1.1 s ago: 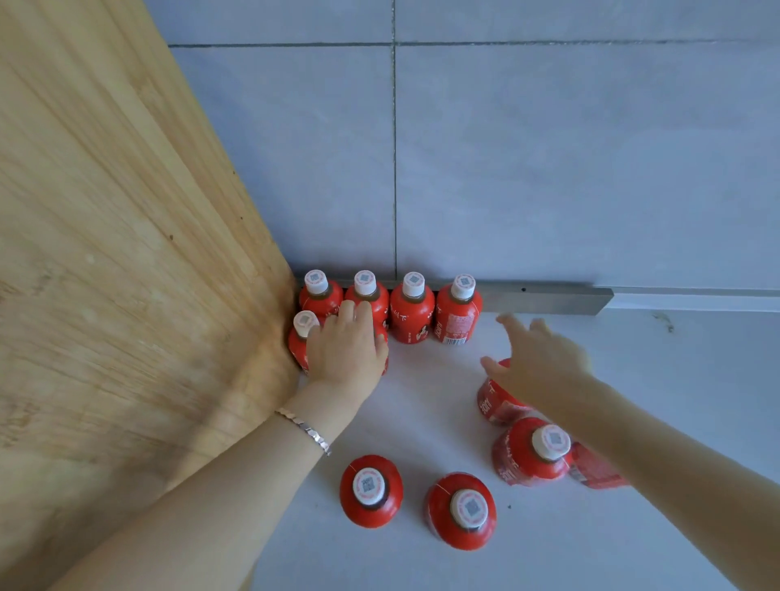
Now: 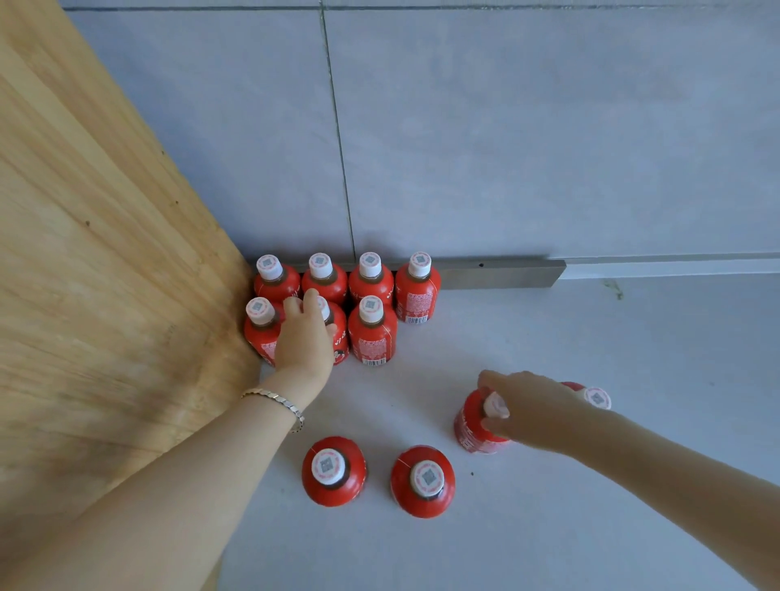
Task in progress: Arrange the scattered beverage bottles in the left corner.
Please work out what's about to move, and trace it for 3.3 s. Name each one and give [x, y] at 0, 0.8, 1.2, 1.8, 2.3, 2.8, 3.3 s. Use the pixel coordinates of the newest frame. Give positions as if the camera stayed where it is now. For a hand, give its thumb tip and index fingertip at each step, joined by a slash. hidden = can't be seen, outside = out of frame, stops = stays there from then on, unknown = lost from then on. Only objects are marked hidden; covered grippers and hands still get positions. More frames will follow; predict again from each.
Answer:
red bottle with white cap: [483, 420] [421, 328] stops
red bottle with white cap: [334, 472] [334, 472] [334, 472] [312, 428] [285, 375] [278, 365] [278, 365]
red bottle with white cap: [423, 481] [423, 481] [423, 481] [387, 442] [343, 374] [345, 374] [352, 374]
red bottle with white cap: [580, 400] [580, 400] [580, 400] [580, 400] [580, 400] [580, 400] [552, 419]
left hand: [326, 326]/[312, 292] [326, 322]/[312, 287] [328, 330]/[310, 285] [320, 406]/[298, 411] [310, 383]/[286, 361] [344, 367]/[323, 325] [353, 363]/[337, 344]
right hand: [481, 413]/[477, 385] [411, 358]/[431, 274] [418, 374]/[429, 337] [373, 436]/[392, 413] [324, 386]/[353, 341] [423, 409]/[417, 388] [536, 394]/[548, 383]

